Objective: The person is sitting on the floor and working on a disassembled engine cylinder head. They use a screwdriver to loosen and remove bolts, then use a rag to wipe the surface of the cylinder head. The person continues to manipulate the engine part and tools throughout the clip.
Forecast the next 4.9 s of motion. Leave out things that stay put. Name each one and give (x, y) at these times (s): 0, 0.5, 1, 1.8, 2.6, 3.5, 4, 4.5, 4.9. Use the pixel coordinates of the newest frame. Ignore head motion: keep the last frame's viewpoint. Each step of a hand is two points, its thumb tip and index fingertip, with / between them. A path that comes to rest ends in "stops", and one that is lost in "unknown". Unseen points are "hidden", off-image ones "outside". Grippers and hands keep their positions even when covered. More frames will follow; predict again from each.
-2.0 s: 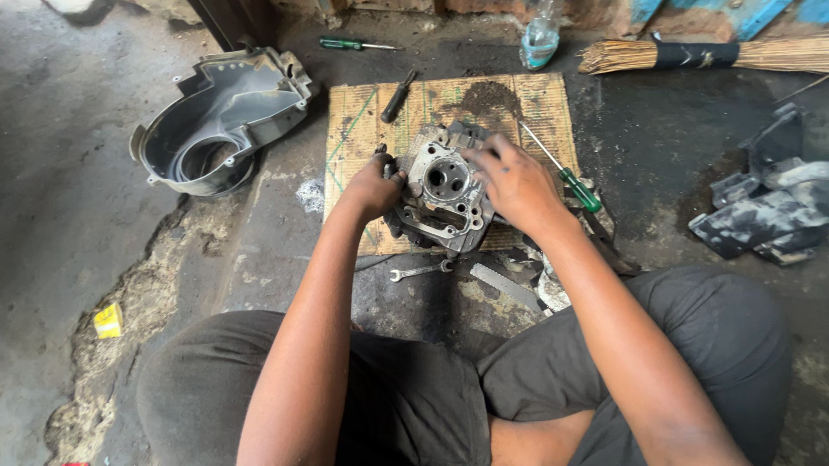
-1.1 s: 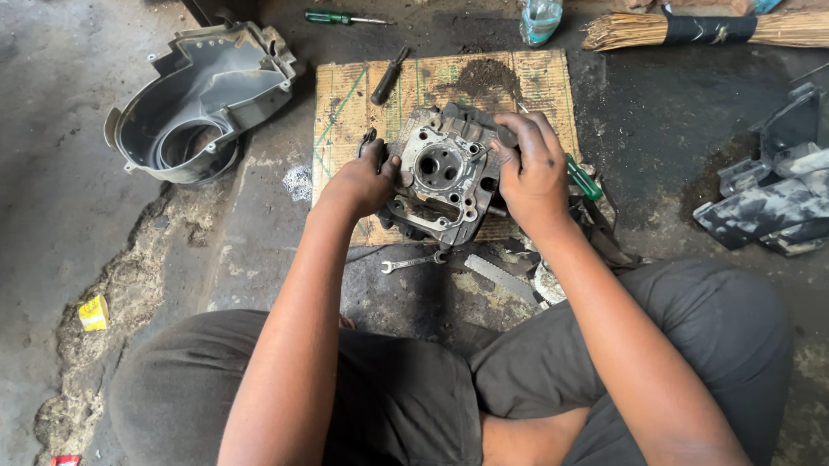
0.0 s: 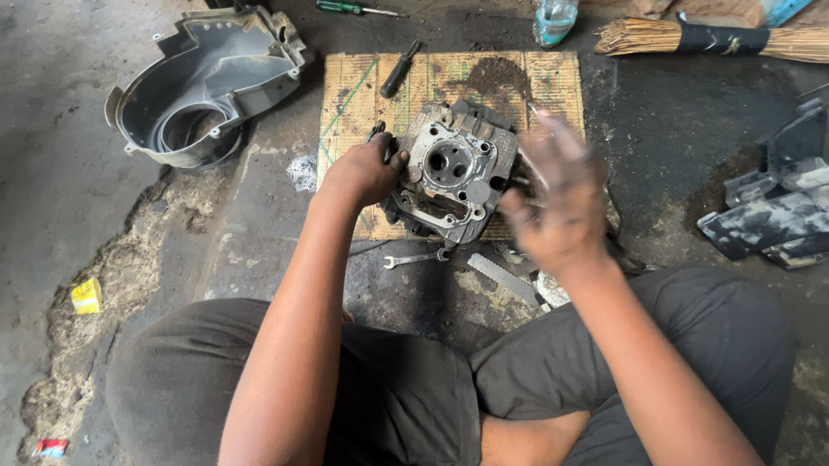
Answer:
metal engine cylinder head: (448, 176) (448, 176) (451, 176) (449, 176) (457, 170) (457, 180) (471, 146) (458, 171) (469, 172)
small engine valve: hidden (510, 188) (514, 191) (474, 191) (474, 191) (474, 191) hidden hidden hidden
left hand: (403, 156)/(386, 141) (409, 149)/(389, 144) (411, 150)/(389, 135) (410, 148)/(389, 133) (395, 134)/(395, 120) (384, 162)/(386, 184) (386, 109)/(394, 117) (400, 150)/(383, 150) (438, 141)/(433, 108)
right hand: (486, 202)/(503, 161) (486, 186)/(491, 175) (528, 176)/(523, 185) (475, 165)/(521, 124) (527, 180)/(527, 165) (526, 150)/(525, 173) (547, 157)/(536, 156) (528, 185)/(531, 185) (556, 198)/(572, 163)

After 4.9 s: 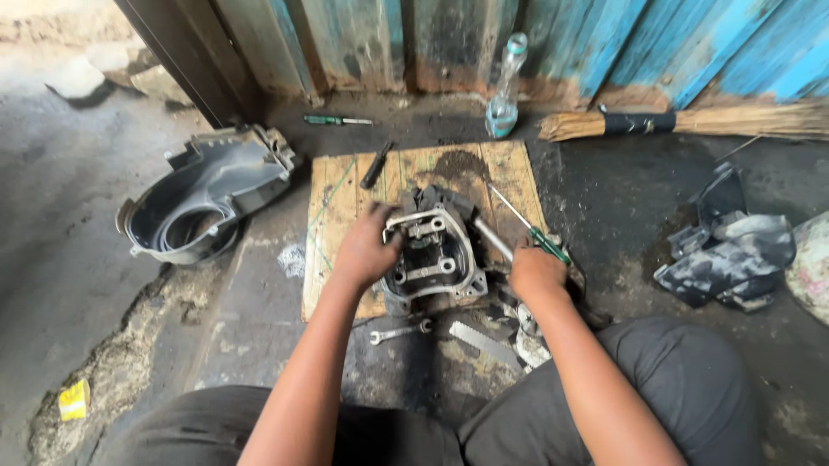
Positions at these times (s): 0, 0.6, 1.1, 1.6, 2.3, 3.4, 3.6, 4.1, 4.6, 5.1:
dark striped rag: (579, 295) (580, 290) (540, 289) (536, 265) (509, 272) (495, 307) (481, 308) (450, 304) (454, 301) (376, 239)
left hand: (401, 233)/(395, 207) (403, 231)/(397, 225) (402, 231)/(395, 230) (406, 229)/(398, 228) (404, 231)/(396, 230) (401, 240)/(395, 236) (400, 240)/(395, 239) (399, 243)/(395, 243) (399, 240)/(391, 239) (399, 235)/(397, 231)
right hand: (516, 272)/(525, 241) (521, 274)/(523, 260) (518, 271)/(528, 266) (456, 239)/(465, 240) (423, 269)/(426, 257) (420, 287)/(412, 258) (414, 289)/(409, 260) (414, 291)/(409, 278) (417, 296)/(407, 263) (435, 304)/(431, 267)

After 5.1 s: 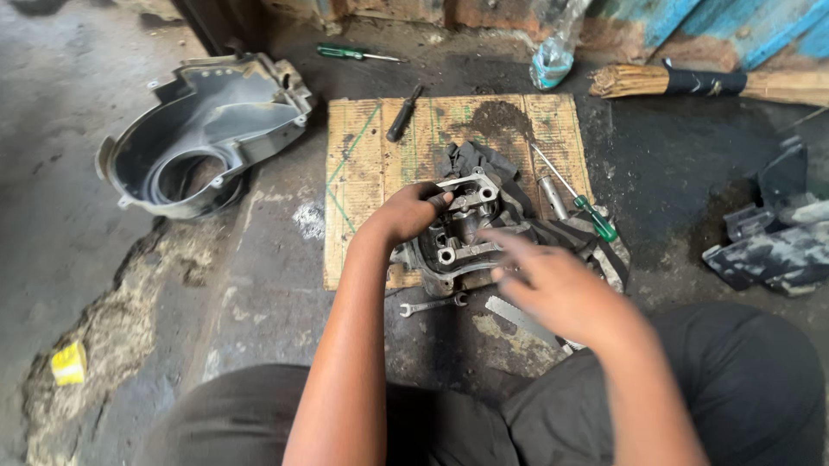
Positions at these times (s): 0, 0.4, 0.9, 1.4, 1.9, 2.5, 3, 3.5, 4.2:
metal engine cylinder head: (457, 229) (464, 235) (461, 238) (456, 241) (453, 251) stops
dark striped rag: (544, 238) (531, 231) (534, 275) (649, 194) (661, 220) (620, 248) (649, 334) (598, 383) (527, 323)
left hand: (450, 197)/(441, 191) (450, 199)/(444, 192) (452, 190)/(445, 186) (454, 188)/(451, 185) (484, 218)/(497, 188) (604, 211)/(590, 202) (564, 264)/(528, 257) (635, 328)/(663, 282) (554, 250)/(533, 210)
right hand: (502, 282)/(492, 237) (523, 267)/(524, 232) (553, 316)/(529, 300) (665, 174)/(663, 177) (686, 176)/(693, 161) (673, 245)/(634, 217) (755, 309)/(753, 285) (651, 311)/(643, 306) (562, 281)/(550, 274)

